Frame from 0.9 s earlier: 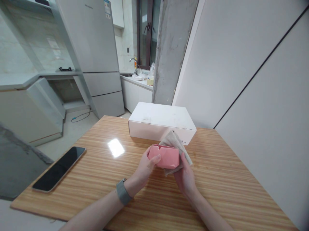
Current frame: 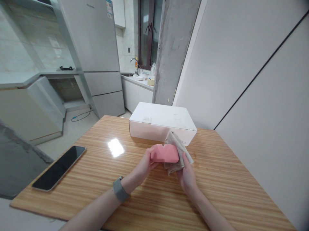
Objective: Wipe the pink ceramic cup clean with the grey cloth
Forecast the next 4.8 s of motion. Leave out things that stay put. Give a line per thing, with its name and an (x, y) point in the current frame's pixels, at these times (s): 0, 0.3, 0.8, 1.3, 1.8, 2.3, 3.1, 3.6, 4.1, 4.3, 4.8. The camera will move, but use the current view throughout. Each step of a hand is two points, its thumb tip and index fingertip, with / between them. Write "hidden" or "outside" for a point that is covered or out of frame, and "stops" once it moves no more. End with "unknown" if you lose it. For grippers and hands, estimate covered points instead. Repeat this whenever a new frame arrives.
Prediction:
pink ceramic cup: (165, 154) (173, 154) (169, 155) (163, 152) (171, 151) (169, 152) (169, 154) (168, 156) (162, 154) (165, 153) (166, 154)
grey cloth: (180, 151) (184, 147) (183, 147) (182, 152) (187, 151) (185, 150) (184, 152) stops
left hand: (157, 147)/(162, 146) (164, 154)/(167, 147) (159, 153)/(161, 143) (159, 151)/(155, 141) (162, 154)/(162, 142) (163, 157)/(164, 145) (161, 152)/(158, 141) (162, 157)/(162, 145) (161, 153)/(155, 143) (156, 147)/(160, 144) (157, 150)/(165, 147)
right hand: (182, 152)/(176, 148) (190, 147)/(181, 145) (189, 149)/(177, 145) (183, 154)/(180, 148) (191, 146)/(181, 143) (190, 148)/(179, 144) (187, 148)/(180, 146) (186, 150)/(176, 147) unknown

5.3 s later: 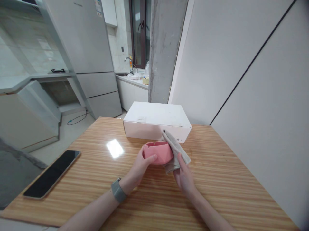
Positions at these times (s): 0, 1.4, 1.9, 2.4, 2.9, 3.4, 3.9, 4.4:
pink ceramic cup: (158, 153) (162, 155) (163, 153) (164, 151) (162, 150) (161, 153) (158, 151) (164, 154)

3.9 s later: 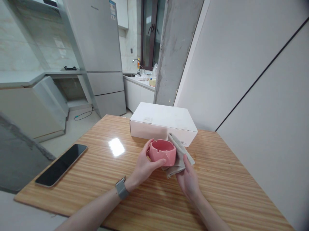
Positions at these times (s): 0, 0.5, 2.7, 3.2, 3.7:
pink ceramic cup: (163, 153) (169, 156) (162, 156) (168, 152) (165, 156)
left hand: (165, 159)/(155, 138) (162, 159)/(159, 139) (161, 152)/(156, 144) (159, 150)/(163, 146) (160, 156)/(160, 145)

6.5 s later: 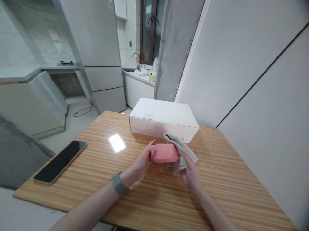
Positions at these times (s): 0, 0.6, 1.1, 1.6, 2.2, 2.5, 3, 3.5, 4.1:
grey cloth: (182, 152) (185, 153) (177, 151) (174, 153) (186, 153) (185, 155) (180, 153) (182, 154) (182, 158)
left hand: (156, 145)/(157, 139) (159, 156)/(162, 138) (165, 158)/(159, 137) (165, 156)/(157, 138) (161, 152)/(159, 138) (162, 153)/(157, 135) (167, 158)/(158, 138) (157, 148)/(158, 138) (160, 152)/(163, 141)
right hand: (184, 150)/(175, 146) (187, 152)/(175, 144) (176, 160)/(175, 142) (174, 161)/(171, 144) (187, 147)/(181, 139) (188, 148)/(180, 140) (180, 153)/(175, 141) (181, 149)/(178, 139) (185, 147)/(176, 139)

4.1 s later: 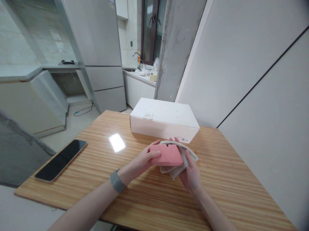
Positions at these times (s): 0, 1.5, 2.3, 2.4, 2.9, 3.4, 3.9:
pink ceramic cup: (167, 155) (166, 156) (167, 164) (169, 165) (167, 164) (163, 163) (169, 160)
grey cloth: (182, 158) (179, 158) (180, 152) (179, 152) (180, 152) (172, 154) (181, 151)
left hand: (161, 152)/(163, 141) (162, 148)/(165, 146) (166, 157)/(166, 148) (167, 159)/(167, 149) (169, 164)/(170, 151) (165, 154)/(167, 152) (169, 164)/(165, 147)
right hand: (185, 147)/(176, 140) (183, 150)/(174, 144) (181, 152)/(176, 139) (181, 150)/(175, 139) (181, 152)/(174, 140) (173, 162)/(169, 146) (181, 151)/(175, 140)

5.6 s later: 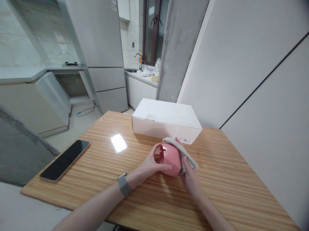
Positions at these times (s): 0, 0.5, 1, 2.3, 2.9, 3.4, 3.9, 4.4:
left hand: (173, 169)/(164, 145) (173, 166)/(163, 143) (174, 173)/(165, 144) (168, 160)/(162, 144) (171, 164)/(162, 142) (167, 156)/(168, 147) (168, 157)/(167, 148) (171, 163)/(166, 143)
right hand: (182, 153)/(179, 140) (182, 153)/(180, 140) (182, 153)/(178, 141) (180, 163)/(177, 146) (182, 157)/(177, 144) (179, 160)/(174, 146) (182, 161)/(174, 147) (184, 153)/(176, 142)

